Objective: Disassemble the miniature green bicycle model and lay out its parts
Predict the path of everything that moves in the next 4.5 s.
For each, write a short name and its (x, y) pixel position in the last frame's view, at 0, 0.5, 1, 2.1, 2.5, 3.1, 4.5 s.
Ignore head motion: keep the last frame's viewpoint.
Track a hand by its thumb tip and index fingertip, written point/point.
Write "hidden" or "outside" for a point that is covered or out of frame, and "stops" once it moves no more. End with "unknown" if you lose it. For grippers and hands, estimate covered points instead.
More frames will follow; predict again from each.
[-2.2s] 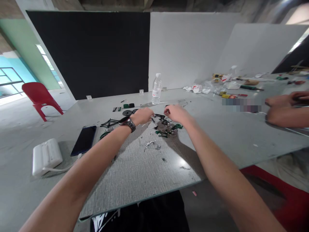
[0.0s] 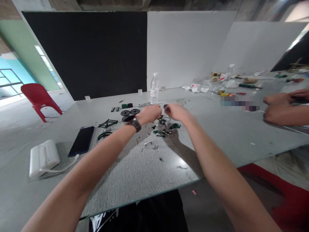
right hand: (168, 113)/(165, 114) (158, 116)/(158, 117) (151, 120)/(150, 122) (146, 126)/(143, 127) (146, 125)/(142, 124) stops

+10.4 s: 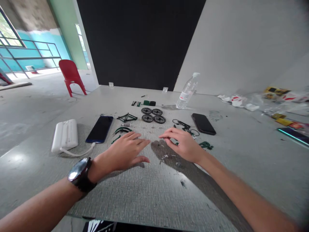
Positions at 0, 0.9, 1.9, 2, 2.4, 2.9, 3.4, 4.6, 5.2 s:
left hand: (150, 161)/(150, 141) (150, 153)/(144, 135) (151, 154)/(145, 136) (150, 154)/(145, 136) (147, 150)/(145, 136) (145, 149)/(143, 134) (145, 150)/(143, 136) (147, 149)/(141, 140) (149, 151)/(144, 143)
right hand: (167, 139)/(159, 139) (167, 140)/(160, 141) (166, 140)/(159, 141) (166, 141)/(159, 141) (166, 141)/(159, 142) (166, 141)/(159, 142) (169, 138)/(162, 138) (173, 128)/(173, 130) (171, 134)/(173, 136)

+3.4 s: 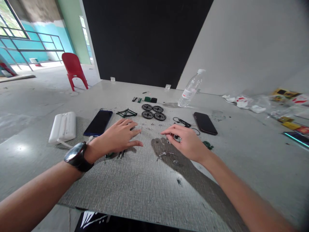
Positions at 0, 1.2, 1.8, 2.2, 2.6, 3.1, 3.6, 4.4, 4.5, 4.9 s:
small silver metal rod: hidden hidden hidden hidden (171, 135) (147, 134) (145, 133) (145, 132) stops
left hand: (143, 146)/(141, 132) (145, 145)/(139, 135) (147, 147)/(142, 138) (147, 147)/(142, 139) (146, 146)/(141, 138) (145, 143)/(139, 137) (143, 146)/(136, 133) stops
right hand: (168, 135)/(161, 135) (174, 125)/(173, 127) (171, 131)/(172, 134) (172, 139)/(176, 141) (172, 133)/(173, 137) (148, 125)/(149, 128) (152, 138)/(145, 136) (147, 135)/(143, 131) stops

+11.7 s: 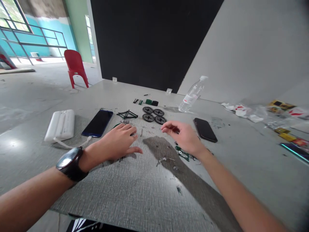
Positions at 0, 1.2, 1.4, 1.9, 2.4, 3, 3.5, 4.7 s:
right hand: (165, 126)/(163, 128) (155, 141)/(153, 135) (160, 135)/(154, 134) (152, 145)/(147, 140) (147, 142)/(142, 136) (145, 142)/(140, 134) (145, 142)/(140, 134) (182, 125)/(179, 128)

